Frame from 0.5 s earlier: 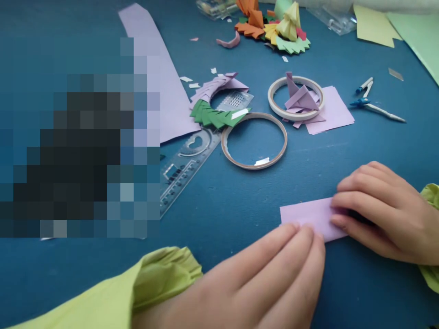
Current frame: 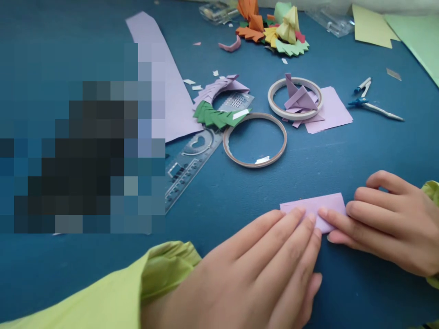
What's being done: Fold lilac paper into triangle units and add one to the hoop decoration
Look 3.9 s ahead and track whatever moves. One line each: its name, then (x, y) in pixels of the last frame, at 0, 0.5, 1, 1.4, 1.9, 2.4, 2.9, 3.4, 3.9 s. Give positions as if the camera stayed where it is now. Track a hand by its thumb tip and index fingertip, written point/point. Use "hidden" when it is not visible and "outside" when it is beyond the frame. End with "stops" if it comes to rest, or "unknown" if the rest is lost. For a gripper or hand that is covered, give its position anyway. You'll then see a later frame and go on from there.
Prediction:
small lilac folding paper: (313, 213) (313, 213) (314, 212) (315, 212) (316, 215) (315, 215) (321, 217) stops
left hand: (313, 271)/(324, 240) (308, 268)/(317, 235) (315, 272)/(318, 233) (312, 269)/(314, 236) (304, 278)/(308, 239) (296, 245)/(309, 248) (294, 223)/(302, 222) (314, 271)/(326, 256) (316, 277)/(326, 266)
right hand: (339, 229)/(324, 216) (337, 230)/(325, 212) (338, 231)/(322, 210) (340, 253)/(319, 230) (355, 241)/(338, 235) (357, 236)/(355, 235) (343, 232)/(339, 195) (353, 201)/(343, 181) (339, 199)/(341, 198)

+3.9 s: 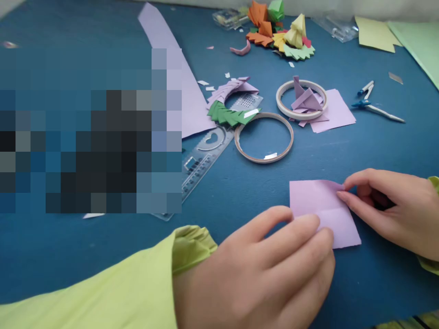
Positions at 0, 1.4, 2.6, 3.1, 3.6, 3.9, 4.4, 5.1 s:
small lilac folding paper: (322, 212) (321, 213) (323, 215) (322, 215) (321, 220) (319, 221) (322, 223) (324, 222)
left hand: (319, 261)/(328, 255) (308, 231)/(317, 210) (310, 222)/(314, 204) (296, 199)/(293, 205) (293, 194)/(288, 204) (299, 204)/(296, 209) (303, 227)/(316, 196) (301, 229)/(316, 206)
right hand: (341, 193)/(343, 193) (357, 223)/(329, 212) (352, 263)/(356, 228) (339, 215)/(336, 210) (346, 216)/(326, 207) (341, 217)/(325, 209) (350, 217)/(325, 207) (353, 215)/(327, 205)

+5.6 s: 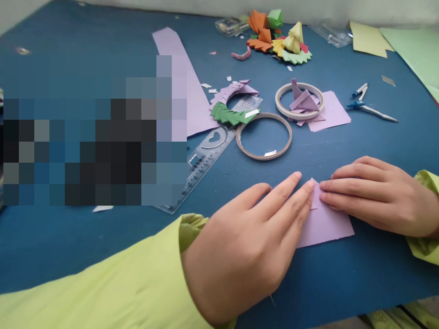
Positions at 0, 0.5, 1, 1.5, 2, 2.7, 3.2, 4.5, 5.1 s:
left hand: (301, 223)/(315, 199) (299, 217)/(313, 199) (296, 218)/(308, 198) (297, 217)/(312, 199) (297, 217)/(312, 200) (299, 222)/(310, 206) (297, 223)/(311, 204) (296, 224)/(309, 204) (298, 248)/(300, 239)
right hand: (346, 207)/(325, 200) (337, 190)/(328, 177) (337, 193)/(312, 179) (336, 194)/(310, 179) (337, 192)/(309, 178) (336, 192)/(307, 180) (335, 192)/(308, 174) (337, 193)/(308, 182) (337, 194)/(307, 183)

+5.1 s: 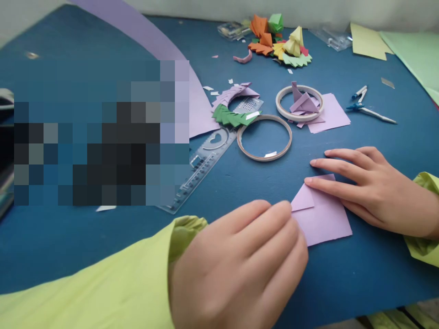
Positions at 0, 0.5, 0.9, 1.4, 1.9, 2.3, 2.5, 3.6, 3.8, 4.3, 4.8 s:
small lilac folding paper: (319, 209) (319, 211) (316, 215) (315, 215) (314, 215) (314, 217) (314, 217) (318, 214) (319, 213) (318, 215) (316, 216)
left hand: (297, 248)/(299, 240) (295, 216)/(310, 196) (294, 214)/(310, 191) (293, 215)/(311, 190) (297, 216)/(312, 196) (300, 220)/(310, 200) (299, 218)/(309, 202) (299, 220)/(310, 207) (298, 220)/(314, 202) (296, 226)/(315, 207) (305, 217)/(300, 201)
right hand: (336, 195)/(306, 184) (336, 195)/(325, 184) (342, 205)/(312, 192) (345, 210)/(314, 198) (344, 217)/(315, 199) (347, 221)/(317, 203) (349, 223)/(318, 206) (337, 199)/(312, 177) (339, 199)/(313, 182) (330, 200)/(312, 185) (331, 202)/(313, 192)

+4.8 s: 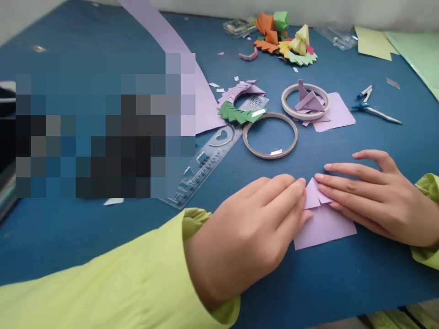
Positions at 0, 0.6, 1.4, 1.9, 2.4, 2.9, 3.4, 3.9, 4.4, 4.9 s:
left hand: (311, 215)/(305, 199) (302, 215)/(314, 210) (315, 215)/(320, 204) (313, 224)/(324, 205) (315, 224)/(321, 204) (312, 226)/(321, 204) (311, 221)/(320, 202) (309, 215)/(326, 207) (302, 198)/(312, 182) (296, 213)/(287, 232)
right hand: (337, 201)/(319, 191) (339, 204)/(319, 193) (338, 210)/(318, 193) (342, 213)/(320, 196) (344, 212)/(323, 197) (346, 212)/(326, 199) (372, 225)/(361, 229) (347, 229)/(324, 211) (339, 226)/(319, 207) (336, 245)/(319, 208)

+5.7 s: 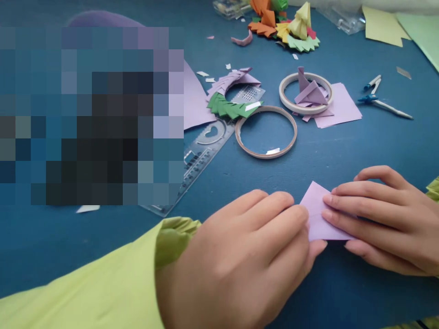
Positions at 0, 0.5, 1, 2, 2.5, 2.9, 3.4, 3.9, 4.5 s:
small lilac folding paper: (318, 214) (316, 211) (317, 206) (318, 209) (318, 209) (320, 210) (317, 209) (319, 205) (320, 205)
left hand: (311, 237)/(299, 249) (309, 222)/(302, 243) unknown
right hand: (349, 240)/(325, 217) (347, 225)/(329, 217) (354, 228)/(330, 220) (349, 234)/(332, 221) (357, 259)/(335, 240) (352, 237)/(349, 235) (356, 232)/(345, 232) (343, 213)/(350, 213) (344, 209)/(352, 211)

